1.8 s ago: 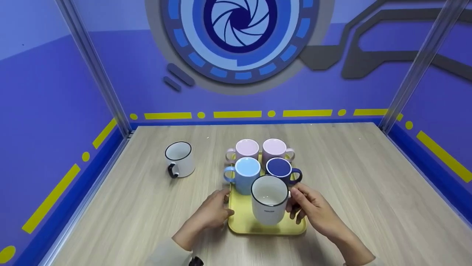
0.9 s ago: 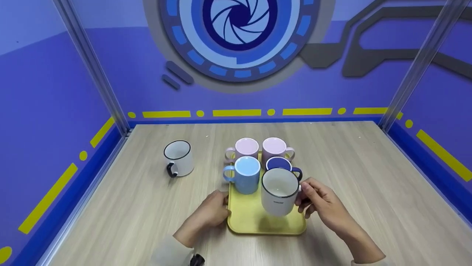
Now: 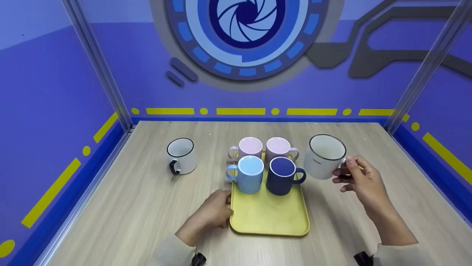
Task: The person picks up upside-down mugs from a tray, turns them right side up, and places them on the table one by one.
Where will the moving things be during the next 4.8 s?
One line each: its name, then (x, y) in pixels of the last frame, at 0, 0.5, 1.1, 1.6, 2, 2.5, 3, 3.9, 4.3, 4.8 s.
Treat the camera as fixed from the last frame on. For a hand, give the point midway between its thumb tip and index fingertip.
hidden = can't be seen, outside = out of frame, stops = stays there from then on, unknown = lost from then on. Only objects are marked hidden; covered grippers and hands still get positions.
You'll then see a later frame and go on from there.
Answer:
white mug with black rim and handle: (324, 157) (337, 154) (324, 155) stops
left hand: (235, 210) (234, 210) (234, 209) (234, 209) (234, 210) (233, 209) (235, 208) (234, 195) (235, 187) (231, 175)
right hand: (344, 165) (351, 165) (333, 166) (330, 165) (330, 165) (330, 166) (337, 171) (324, 182) (307, 186) (287, 190)

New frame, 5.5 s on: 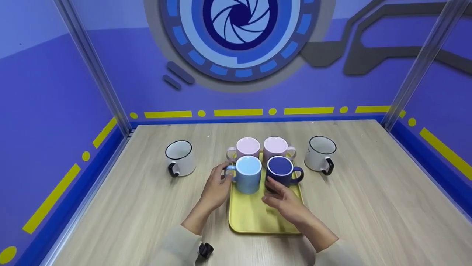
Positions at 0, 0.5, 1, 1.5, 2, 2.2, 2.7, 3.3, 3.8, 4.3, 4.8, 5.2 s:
light blue mug: (248, 174) (248, 176) (248, 178) (249, 178) (252, 180) (254, 182) (263, 187) (272, 198) stops
left hand: (233, 170) (235, 175) (237, 180) (240, 182) (240, 184) (242, 186) (248, 191) (256, 199) (256, 200) (257, 200) (257, 198) (259, 204)
right hand: (268, 190) (263, 189) (261, 188) (262, 188) (268, 189) (271, 189) (279, 194) (279, 200) (276, 202) (274, 204) (274, 202) (277, 198)

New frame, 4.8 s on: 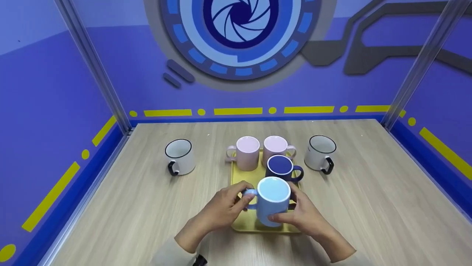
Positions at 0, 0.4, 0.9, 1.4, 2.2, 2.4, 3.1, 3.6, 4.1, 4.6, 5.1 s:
left hand: (257, 197) (259, 203) (255, 208) (258, 208) (257, 211) (254, 207) (251, 201) (253, 197) stops
right hand: (274, 200) (276, 197) (277, 195) (277, 195) (287, 181) (286, 183) (280, 198) (277, 198) (277, 200) (278, 201) (282, 204)

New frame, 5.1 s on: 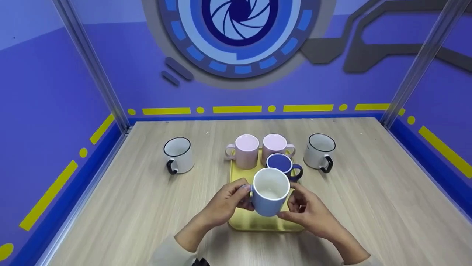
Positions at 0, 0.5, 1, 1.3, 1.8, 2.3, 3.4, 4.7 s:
light blue mug: (270, 192) (268, 193) (267, 192) (263, 187) (244, 166) (223, 155) (210, 157) (203, 154)
left hand: (253, 195) (252, 195) (249, 194) (245, 191) (231, 176) (217, 169) (211, 169) (209, 166)
right hand: (281, 203) (299, 202) (304, 207) stops

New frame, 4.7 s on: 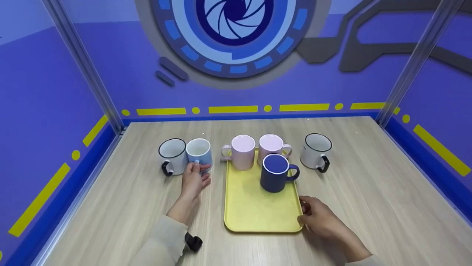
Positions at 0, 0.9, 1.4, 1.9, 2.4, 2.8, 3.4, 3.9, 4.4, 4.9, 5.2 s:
dark blue mug: (274, 173) (274, 173) (274, 173) (274, 173) (274, 174) (274, 174) (274, 176) (270, 186) (266, 198) (264, 204) (264, 205)
left hand: (205, 167) (207, 181) (237, 187) (259, 180) (270, 174) (276, 174) (275, 174) (271, 184) (269, 197) (268, 202) (267, 201)
right hand: (301, 211) (300, 205) (304, 194) (304, 174) (296, 169) (295, 170) (295, 170) (292, 180) (290, 193) (288, 199) (288, 198)

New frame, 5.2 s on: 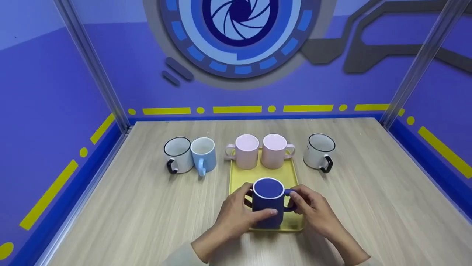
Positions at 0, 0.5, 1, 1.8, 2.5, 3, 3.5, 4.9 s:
left hand: (270, 200) (269, 197) (265, 194) (273, 203) (280, 213) (277, 210) (276, 209) (278, 204)
right hand: (291, 197) (289, 197) (288, 196) (289, 195) (291, 197) (293, 197) (291, 207) (291, 201)

